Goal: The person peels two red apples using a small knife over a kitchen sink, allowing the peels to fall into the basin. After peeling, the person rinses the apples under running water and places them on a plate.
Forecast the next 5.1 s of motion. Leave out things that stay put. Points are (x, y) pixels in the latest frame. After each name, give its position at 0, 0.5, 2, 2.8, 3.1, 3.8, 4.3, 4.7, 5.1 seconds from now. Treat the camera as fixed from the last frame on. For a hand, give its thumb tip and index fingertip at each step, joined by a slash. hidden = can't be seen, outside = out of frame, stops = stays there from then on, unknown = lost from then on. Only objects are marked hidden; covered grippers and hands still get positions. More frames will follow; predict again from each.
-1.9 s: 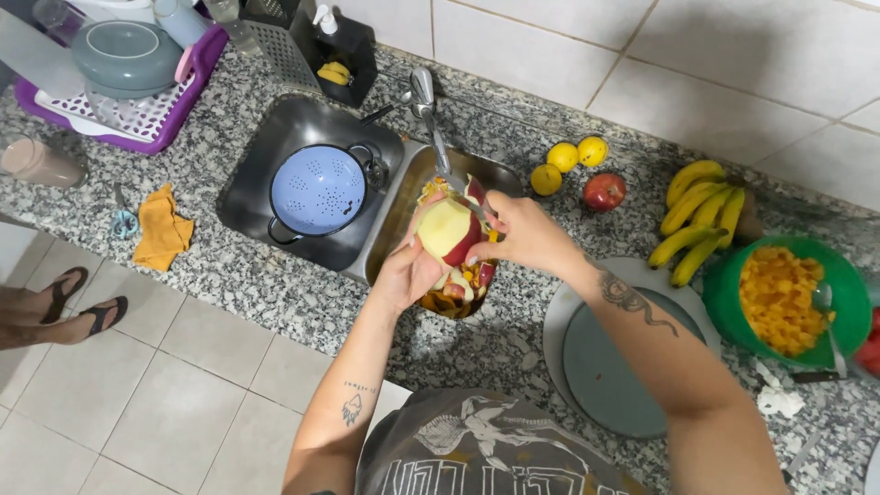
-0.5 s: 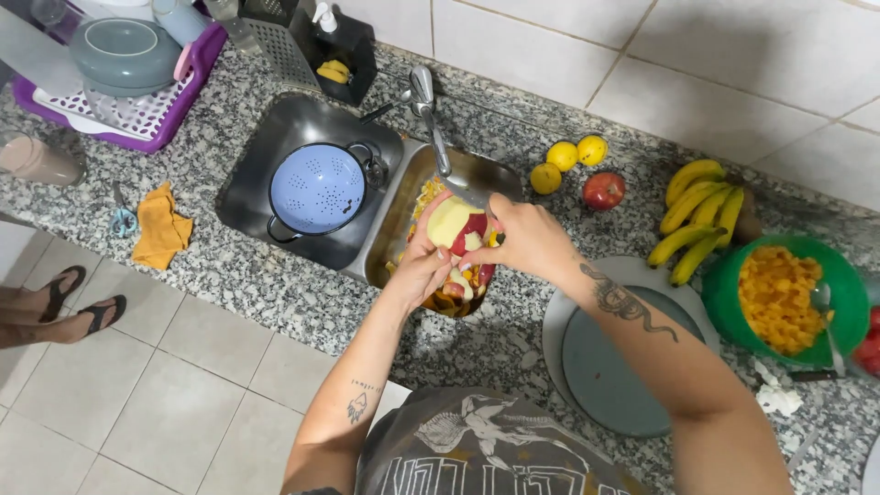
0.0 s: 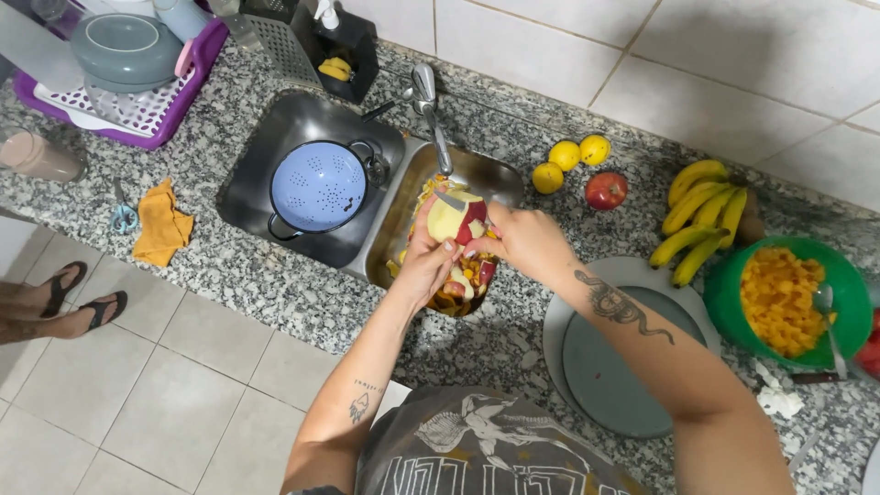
red apple: (457, 219) (448, 215) (436, 232) (613, 248) (620, 237) (612, 241) stops
red apple: (605, 190) (605, 190) (605, 190) (605, 190) (615, 187) (505, 244) (465, 276) (472, 277) (478, 251)
small serrated knife: (455, 203) (443, 216) (498, 213) hidden hidden (523, 220) (474, 245) (478, 252) (480, 236)
left hand: (455, 241)/(438, 191) (452, 224)/(428, 199) (412, 214)/(447, 222) (599, 213)/(586, 219) (601, 212)/(634, 171) (521, 289)/(508, 215) (482, 323)/(465, 245) (488, 324)/(471, 249) (499, 287)/(468, 221)
right hand: (464, 247)/(498, 232) (468, 233)/(484, 222) (496, 209)/(475, 251) (602, 266)/(630, 233) (608, 253)/(639, 225) (506, 285)/(549, 252) (455, 322)/(508, 274) (464, 317)/(512, 286) (481, 282)/(512, 268)

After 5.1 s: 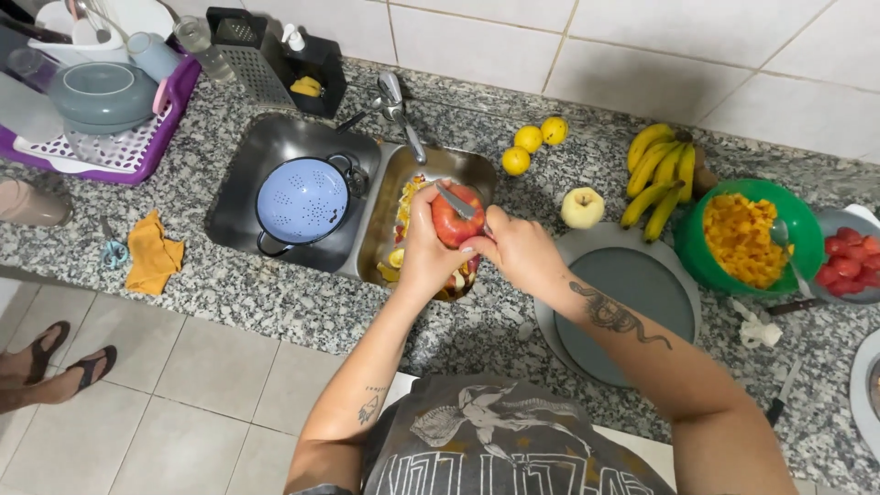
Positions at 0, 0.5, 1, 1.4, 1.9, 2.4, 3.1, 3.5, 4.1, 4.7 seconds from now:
red apple: (458, 216) (453, 207) stops
small serrated knife: (458, 203) (454, 180) (448, 184) (447, 184) (454, 197) (454, 189) (454, 191) (453, 183) (431, 212) (449, 182)
left hand: (482, 243)/(445, 186) (449, 230)/(439, 173) (466, 235)/(423, 181) (437, 217)/(421, 185) (457, 240)/(422, 181) (420, 212)/(414, 181) (453, 234)/(412, 179) (455, 228)/(404, 186) (454, 222)/(412, 184) (449, 223)/(426, 174)
right hand: (464, 244)/(492, 231) (475, 217)/(487, 204) (464, 219)/(486, 212) (470, 212)/(488, 208) (458, 229)/(484, 211) (467, 211)/(477, 204) (458, 225)/(481, 211) (463, 219)/(484, 207) (463, 221)/(481, 211) (449, 244)/(485, 208)

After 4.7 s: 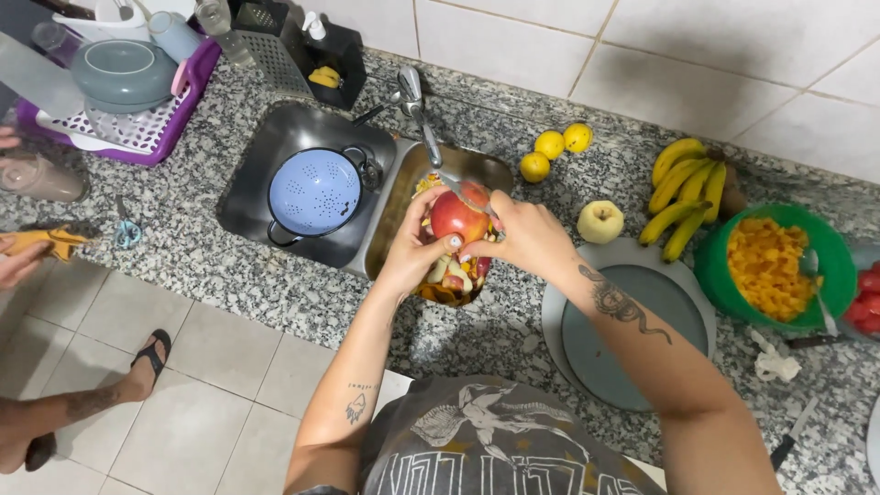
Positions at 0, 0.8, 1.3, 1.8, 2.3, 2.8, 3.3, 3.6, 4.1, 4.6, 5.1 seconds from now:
small serrated knife: (463, 194) (448, 207) (465, 176) (460, 196) (447, 209) (449, 202) (453, 196) (460, 195) (458, 202) (445, 214) (455, 195)
left hand: (460, 236)/(441, 183) (457, 231)/(431, 190) (452, 220)/(425, 183) (446, 237)/(438, 186) (457, 227)/(437, 190) (457, 223)/(434, 202) (447, 230)/(431, 197) (458, 237)/(447, 192) (461, 227)/(442, 189) (458, 219)/(438, 186) (451, 253)/(439, 188)
right hand: (459, 259)/(499, 224) (460, 248)/(493, 219) (477, 199)/(476, 202) (458, 260)/(491, 219) (467, 241)/(495, 218) (467, 237)/(493, 217) (469, 232)/(492, 217) (456, 265)/(497, 223) (460, 250)/(493, 225) (466, 240)/(488, 221) (464, 241)/(474, 209)

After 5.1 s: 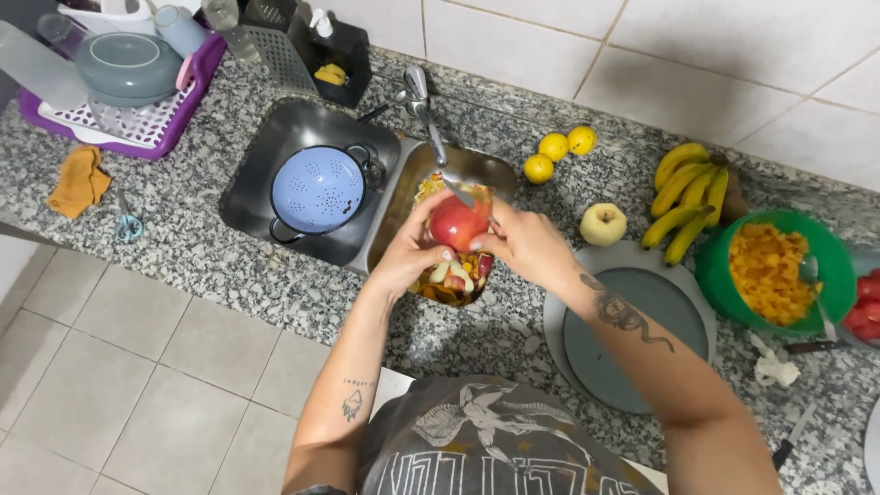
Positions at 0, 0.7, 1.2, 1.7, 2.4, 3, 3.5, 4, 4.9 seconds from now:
small serrated knife: (461, 194) (458, 205) (451, 210) (470, 192) (471, 201) (467, 201) (453, 208) (468, 186) (462, 203)
left hand: (456, 252)/(445, 187) (461, 233)/(445, 188) (460, 223)/(434, 204) (455, 223)/(443, 201) (458, 245)/(458, 196) (465, 244)/(450, 200) (465, 230)/(447, 195) (443, 240)/(454, 194) (457, 236)/(450, 194)
right hand: (470, 241)/(479, 208) (467, 255)/(500, 215) (470, 232)/(497, 210) (475, 214)/(483, 227) (464, 273)/(503, 235) (470, 257)/(504, 224) (473, 240)/(499, 223) (469, 256)/(497, 228) (472, 247)/(497, 219)

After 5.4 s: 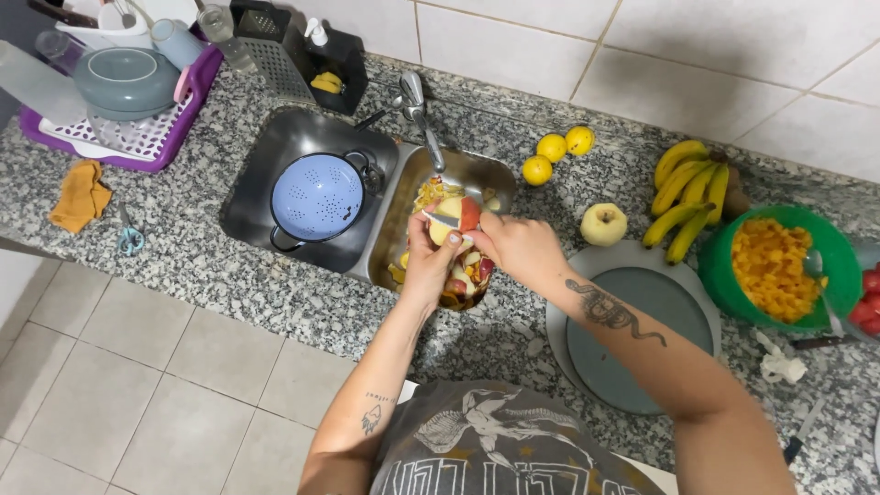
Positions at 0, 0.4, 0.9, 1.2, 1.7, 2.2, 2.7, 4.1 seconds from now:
red apple: (451, 221) (462, 238) (463, 239) (462, 233) (436, 223) (414, 218) (421, 223) (419, 215)
small serrated knife: (444, 219) (469, 204) (465, 210) (459, 216) (429, 217) (428, 183) (429, 195) (433, 188)
left hand: (454, 231)/(434, 207) (445, 257)/(454, 203) (449, 263)/(453, 211) (456, 256)/(448, 209) (439, 233)/(418, 216) (391, 229)/(405, 196) (402, 234)/(414, 188) (403, 218)/(411, 180)
right hand: (471, 239)/(490, 228) (468, 277)/(497, 236) (464, 277)/(497, 241) (469, 265)/(498, 232) (456, 239)/(479, 228) (428, 246)/(457, 221) (427, 254)/(462, 229) (428, 237)/(460, 224)

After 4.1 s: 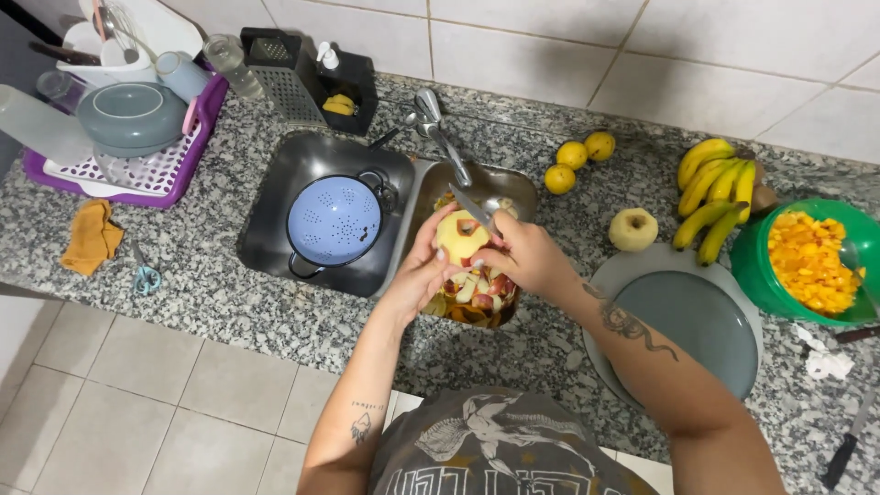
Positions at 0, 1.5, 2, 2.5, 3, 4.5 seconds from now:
small serrated knife: (473, 209) (451, 227) (445, 229) (466, 211) (455, 217) (479, 213)
left hand: (449, 244)/(449, 202) (441, 236)/(450, 212) (441, 235)/(438, 211) (460, 272)/(462, 216) (462, 262)/(448, 215) (454, 241)/(444, 216)
right hand: (472, 260)/(502, 244) (463, 278)/(500, 251) (466, 249)/(487, 240) (466, 284)/(503, 245) (464, 272)/(499, 246) (479, 200)/(486, 253)

